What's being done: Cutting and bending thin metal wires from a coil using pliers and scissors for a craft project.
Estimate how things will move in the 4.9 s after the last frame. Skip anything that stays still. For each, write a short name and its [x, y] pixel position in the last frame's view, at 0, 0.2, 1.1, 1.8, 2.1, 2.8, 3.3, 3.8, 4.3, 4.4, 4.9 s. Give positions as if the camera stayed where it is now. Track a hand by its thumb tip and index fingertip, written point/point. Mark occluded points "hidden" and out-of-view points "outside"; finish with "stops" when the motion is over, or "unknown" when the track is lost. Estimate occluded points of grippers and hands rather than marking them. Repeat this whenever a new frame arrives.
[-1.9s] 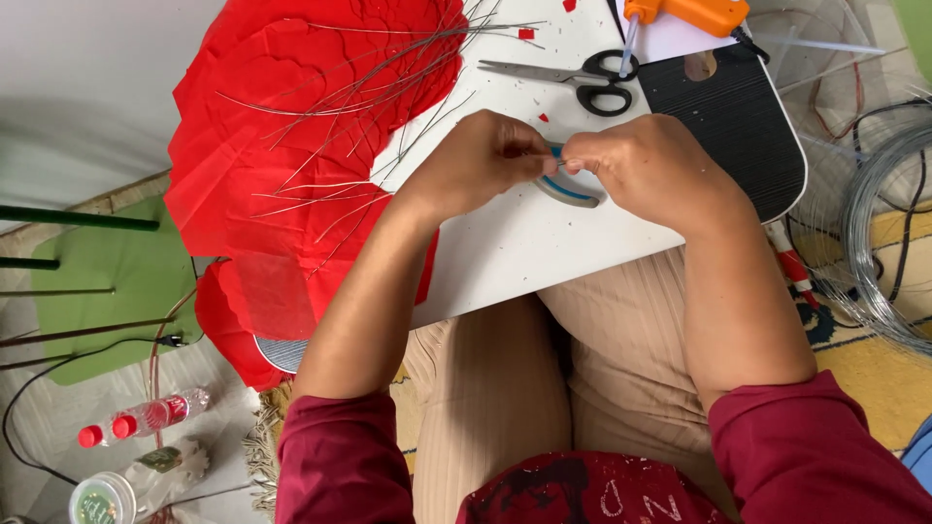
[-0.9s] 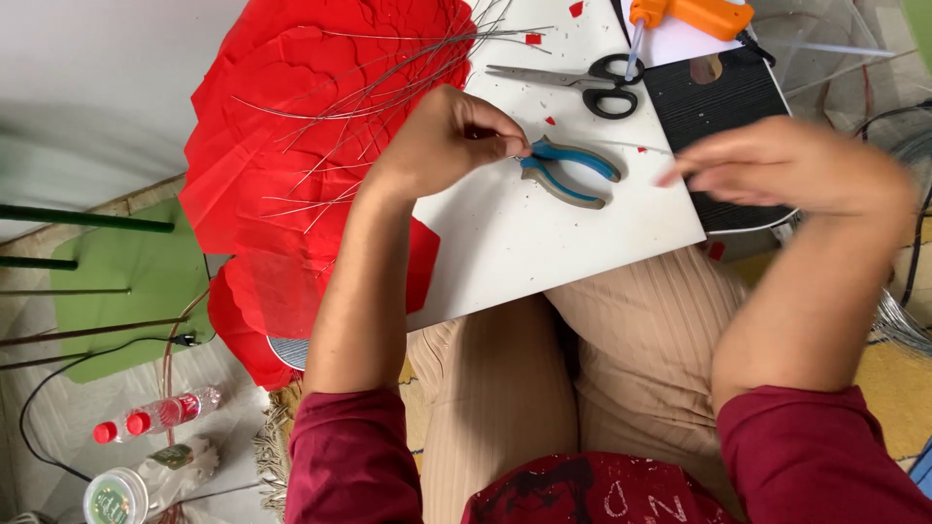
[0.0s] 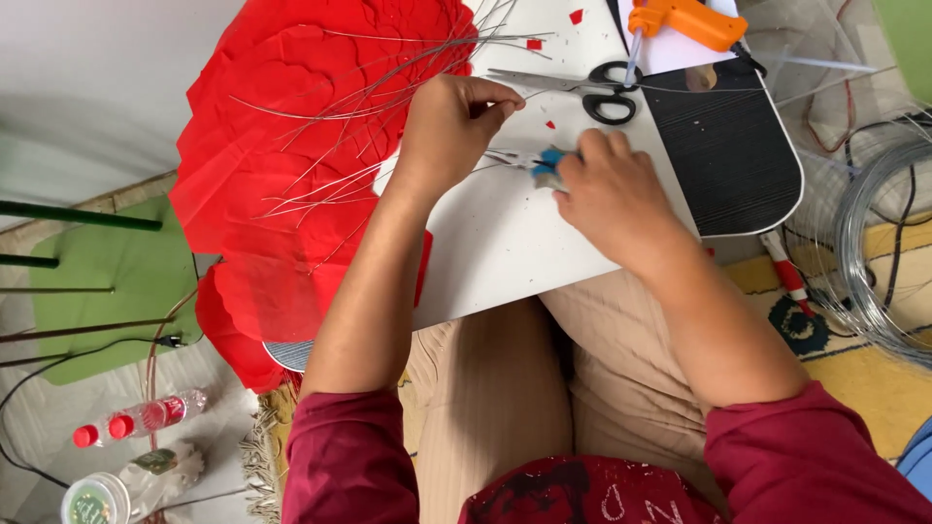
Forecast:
blue-handled needle-nose pliers: [548, 166] [622, 141] [601, 137] [592, 140] [581, 137] [577, 135] [562, 136] [601, 109] [651, 104] [656, 96] [674, 93]
single thin metal wire: [561, 89] [553, 89] [559, 87] [556, 95] [560, 112] [552, 111] [549, 102] [583, 80] [617, 69] [623, 56] [649, 48]
left hand: [510, 105]/[523, 109] [506, 99]/[522, 97] [511, 104]/[531, 110] [516, 110]/[535, 115] [535, 117]/[548, 129] [534, 114]/[547, 125] [526, 109]/[539, 121] [553, 93]/[561, 83] [597, 67]/[609, 85] [604, 54]/[622, 76] [629, 57]/[644, 68]
right hand: [560, 193]/[577, 174] [653, 162]/[654, 183] [639, 151]/[631, 177] [627, 155]/[623, 185] [618, 149]/[606, 167] [615, 146]/[577, 148] [596, 155]/[578, 157] [643, 135]/[623, 134] [709, 131]/[676, 131] [715, 126]/[672, 110] [725, 129]/[685, 97]

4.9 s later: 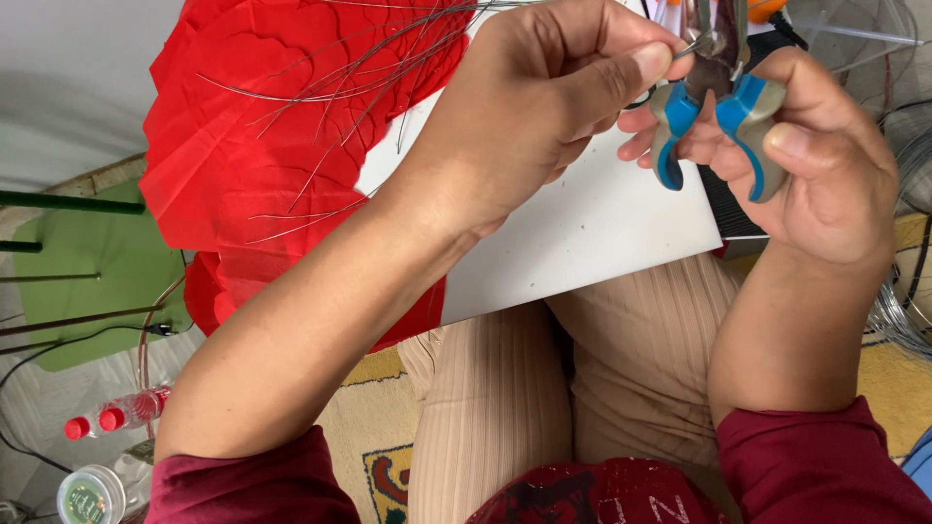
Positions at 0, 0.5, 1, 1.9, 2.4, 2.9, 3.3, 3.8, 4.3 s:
blue-handled needle-nose pliers: [711, 90] [686, 100] [640, 100] [619, 135] [580, 204] [586, 208] [574, 209] [555, 209] [555, 209]
single thin metal wire: [693, 47] [669, 48] [621, 46] hidden hidden hidden hidden hidden hidden
bundle of thin cut wires: [367, 70] [367, 70] [367, 70] [367, 70] [367, 70] [367, 70] [367, 70] [367, 70] [397, 71]
left hand: [666, 58]/[684, 72] [654, 59]/[662, 88] [601, 58]/[607, 71] [496, 27]/[510, 23] [516, 99]/[528, 52] [438, 180]/[435, 137] [211, 34]/outside [286, 48]/[251, 5] [394, 110]/[382, 93]
right hand: [771, 138]/[723, 95] [713, 135]/[701, 85] [616, 115]/[593, 120] [578, 157]/[603, 136] [585, 237]/[593, 168] [620, 242]/[614, 161] [469, 165]/[397, 116] [435, 62]/outside [469, 49]/[436, 35]

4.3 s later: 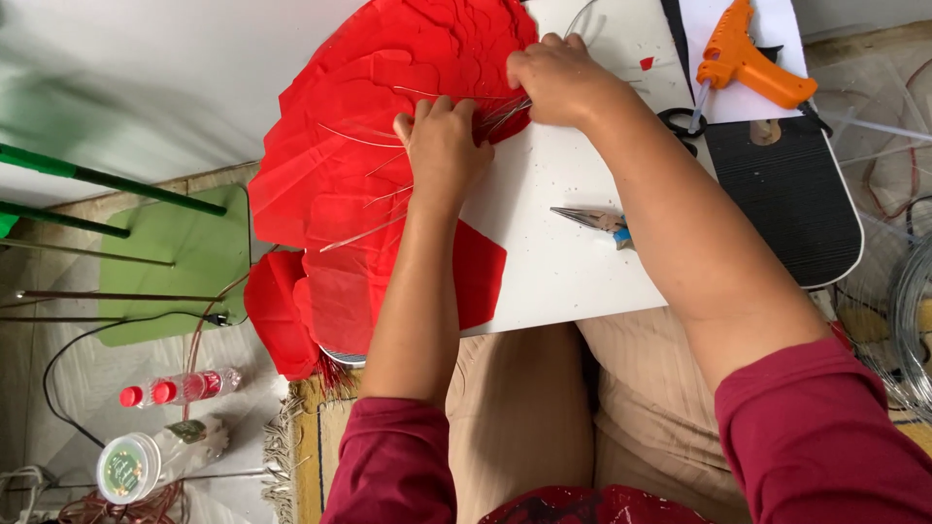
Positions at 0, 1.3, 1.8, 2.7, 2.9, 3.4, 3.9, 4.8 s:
bundle of thin cut wires: [498, 114] [481, 94] [430, 94] [357, 75] [386, 30] [309, 115] [349, 151] [499, 119]
left hand: [475, 147]/[468, 133] [479, 128]/[454, 129] [425, 83]/[429, 88] [311, 7]/[314, 49] outside/[375, 58] [224, 18]/[246, 71] [319, 71]/[327, 69] [510, 63]/[538, 86]

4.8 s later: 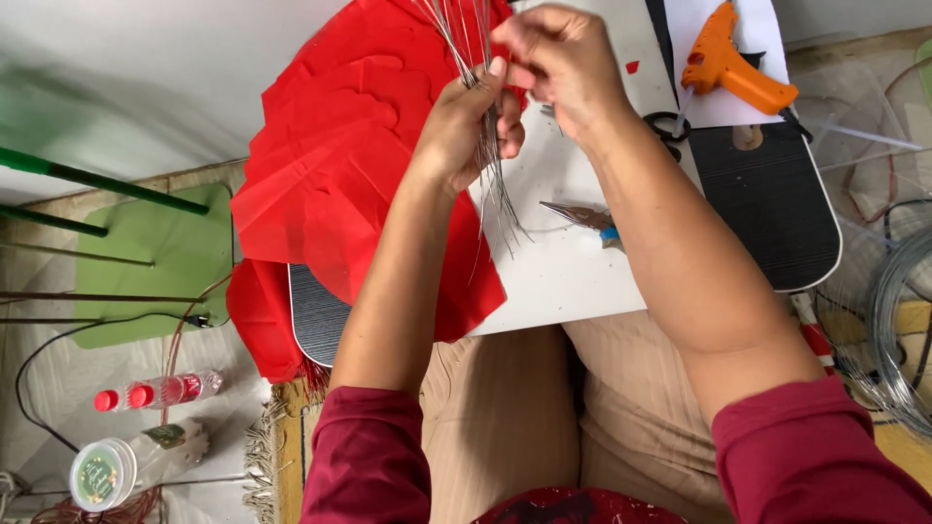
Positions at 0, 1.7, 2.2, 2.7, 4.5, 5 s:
bundle of thin cut wires: [486, 116] [507, 122] [508, 119] [495, 114] [513, 113] [515, 112]
left hand: [499, 62]/[528, 85] [518, 77]/[544, 95] [533, 93]/[542, 121] [514, 69]/[529, 94] [550, 105]/[577, 123] [541, 76]/[548, 109]
right hand: [503, 25]/[496, 35] [549, 8]/[548, 26] [629, 23]/[647, 17] outside unknown

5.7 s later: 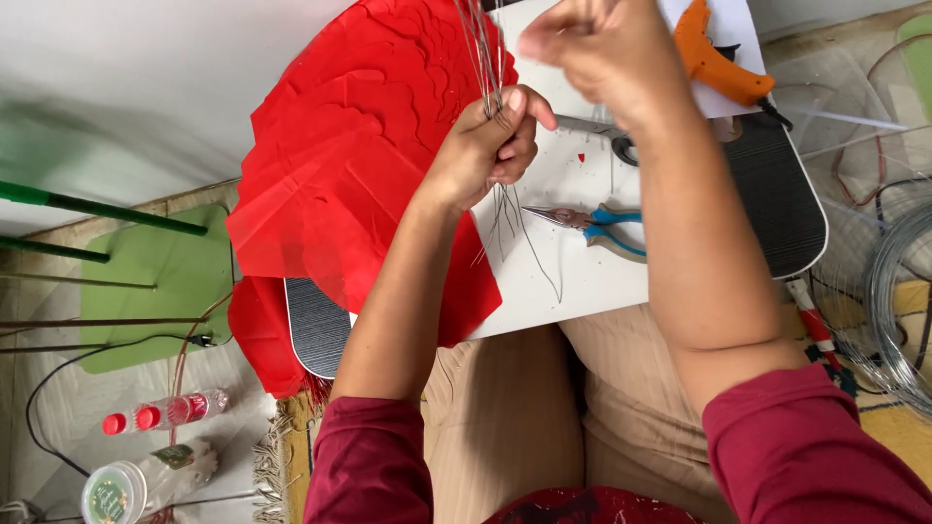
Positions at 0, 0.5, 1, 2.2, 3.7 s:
bundle of thin cut wires: [495, 116] [495, 124] [460, 101] [504, 131] [505, 134]
left hand: [521, 96]/[551, 129] [505, 79]/[558, 86] [456, 63]/[499, 94] [536, 119]/[589, 141] [513, 105]/[586, 123]
right hand: [525, 40]/[528, 42] [510, 43]/[527, 55] outside [547, 38]/[548, 26] [560, 20]/[550, 29]

